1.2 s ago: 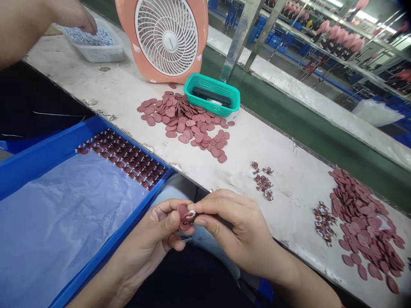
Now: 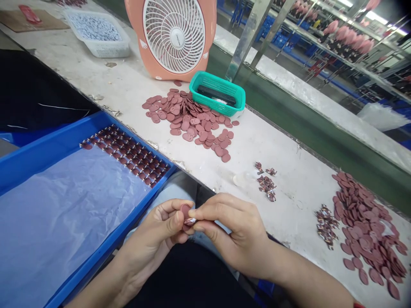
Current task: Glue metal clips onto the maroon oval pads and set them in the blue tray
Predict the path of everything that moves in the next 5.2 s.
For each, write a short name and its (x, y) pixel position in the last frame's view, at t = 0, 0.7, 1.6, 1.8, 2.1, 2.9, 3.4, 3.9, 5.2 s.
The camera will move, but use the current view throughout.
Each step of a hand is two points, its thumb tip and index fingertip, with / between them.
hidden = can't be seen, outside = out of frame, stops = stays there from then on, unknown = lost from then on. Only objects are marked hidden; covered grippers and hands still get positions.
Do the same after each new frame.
translucent glue bottle: (241, 181) (241, 181) (241, 181) (241, 181) (241, 181) (241, 181) (252, 185) (196, 204) (274, 218)
maroon oval pad: (186, 216) (179, 212) (128, 170) (98, 157) (84, 148) (90, 148) (93, 148) stops
small metal clip: (190, 221) (182, 214) (117, 172) (90, 158) (75, 149) (83, 147) (88, 146) stops
maroon oval pad: hidden hidden hidden hidden hidden hidden (158, 148) (178, 203) (184, 195)
left hand: (186, 212)/(191, 208) (177, 207)/(186, 205) (124, 171)/(125, 178) (97, 157)/(96, 163) (84, 145)/(82, 149) (127, 125)/(121, 112) (152, 156)/(163, 155) (161, 218)/(175, 223) (181, 194)/(184, 184)
right hand: (198, 223)/(190, 218) (184, 229)/(180, 200) (125, 186)/(126, 179) (138, 193)/(131, 185) (173, 183)/(165, 179) (236, 178)/(277, 167) (230, 177)/(240, 176) (183, 206)/(185, 197) (261, 224)/(254, 198)

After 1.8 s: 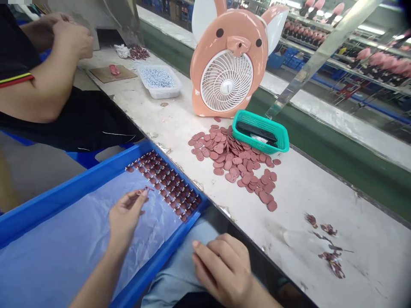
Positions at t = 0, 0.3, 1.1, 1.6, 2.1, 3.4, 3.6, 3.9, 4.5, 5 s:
translucent glue bottle: (297, 240) (297, 240) (297, 240) (325, 259) (261, 279) outside outside outside outside outside
maroon oval pad: (148, 189) (133, 174) (137, 173) stops
small metal clip: (143, 191) (126, 175) (131, 172) (134, 170) stops
maroon oval pad: hidden hidden hidden (208, 190) (243, 276) (257, 275) (263, 286) (264, 289) stops
left hand: (149, 190)/(145, 193) (134, 171)/(131, 173) (178, 162)/(174, 148) (202, 198)/(213, 200) (226, 296)/outside (263, 282)/(249, 251) (271, 301)/(256, 263) (271, 306)/(258, 269) (268, 304)/(255, 268) (268, 305)/(255, 270)
right hand: (199, 253)/(194, 244) (228, 239)/(222, 235) (299, 242)/(371, 249) (295, 242)/(301, 237) (258, 292)/(242, 261) outside/(338, 286) unknown

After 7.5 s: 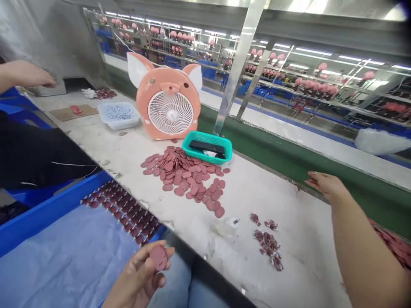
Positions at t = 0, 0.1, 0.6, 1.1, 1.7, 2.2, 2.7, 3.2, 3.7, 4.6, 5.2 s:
maroon oval pad: hidden (153, 274) outside outside outside outside outside outside outside outside (106, 253)
small metal clip: hidden (312, 172) outside outside outside outside outside outside outside outside (93, 264)
right hand: (312, 160)/(310, 159) (311, 168)/(308, 168) outside outside outside outside outside outside outside outside/(148, 301) (129, 267)/(125, 258)

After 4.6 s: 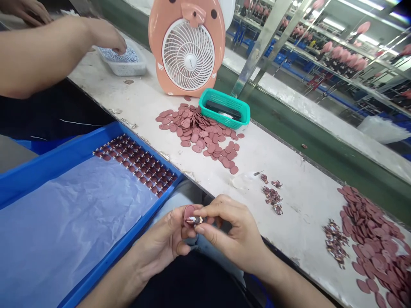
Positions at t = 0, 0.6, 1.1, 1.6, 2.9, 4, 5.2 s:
translucent glue bottle: (242, 181) (242, 181) (242, 181) (242, 181) (229, 206) (273, 251) (270, 249)
maroon oval pad: (190, 215) (160, 183) (107, 162) (109, 158) (121, 160) stops
small metal clip: (195, 220) (148, 188) (98, 163) (102, 157) (122, 157) stops
left hand: (182, 207)/(197, 210) (161, 189)/(157, 197) (107, 160)/(106, 161) (112, 152)/(108, 154) (214, 226)/(213, 209) (207, 225)/(206, 209) (204, 221)/(204, 207)
right hand: (198, 224)/(192, 214) (162, 198)/(158, 191) (202, 200)/(193, 196) (215, 197)/(209, 192) (219, 210)/(217, 202) (278, 276)/(260, 229) unknown

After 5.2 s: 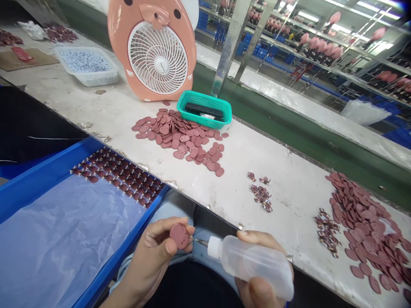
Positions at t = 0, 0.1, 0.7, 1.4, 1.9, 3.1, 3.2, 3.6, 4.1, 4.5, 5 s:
translucent glue bottle: (251, 260) (251, 260) (256, 247) (226, 188) stops
maroon oval pad: (179, 236) (179, 236) (181, 236) (165, 218) (175, 226) (191, 241) (191, 241) (191, 242) (194, 244) (194, 241) (192, 239)
small metal clip: hidden hidden hidden hidden (269, 175) (200, 241) (200, 242) (198, 248) (200, 255) (199, 249) (198, 247)
left hand: (176, 242)/(182, 222) (177, 244)/(181, 224) (179, 240)/(182, 222) (171, 217)/(168, 205) (176, 225)/(177, 212) (192, 237)/(196, 246) (192, 236)/(197, 246) (192, 238)/(199, 239) (198, 241)/(201, 242) (197, 238)/(199, 240) (195, 236)/(199, 240)

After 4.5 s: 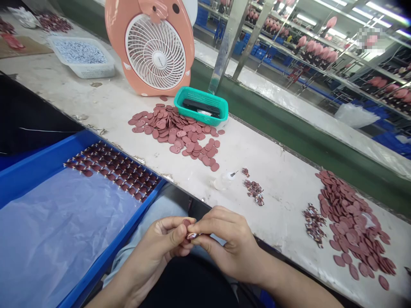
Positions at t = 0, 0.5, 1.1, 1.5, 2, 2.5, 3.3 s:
maroon oval pad: (187, 228) (185, 227) (174, 224) (169, 198) (118, 193) (89, 179) (78, 168)
small metal clip: (192, 235) (191, 234) (178, 224) (166, 206) (110, 198) (80, 181) hidden
left hand: (190, 225)/(193, 228) (188, 223)/(193, 228) (173, 217)/(180, 223) (150, 210)/(158, 207) (115, 193)/(118, 197) (91, 178)/(86, 177) (96, 160)/(87, 156)
right hand: (194, 237)/(189, 236) (192, 237)/(186, 232) (181, 232)/(174, 219) (174, 210)/(168, 204) (135, 218)/(128, 212) (173, 213)/(166, 208) (216, 202)/(224, 191)

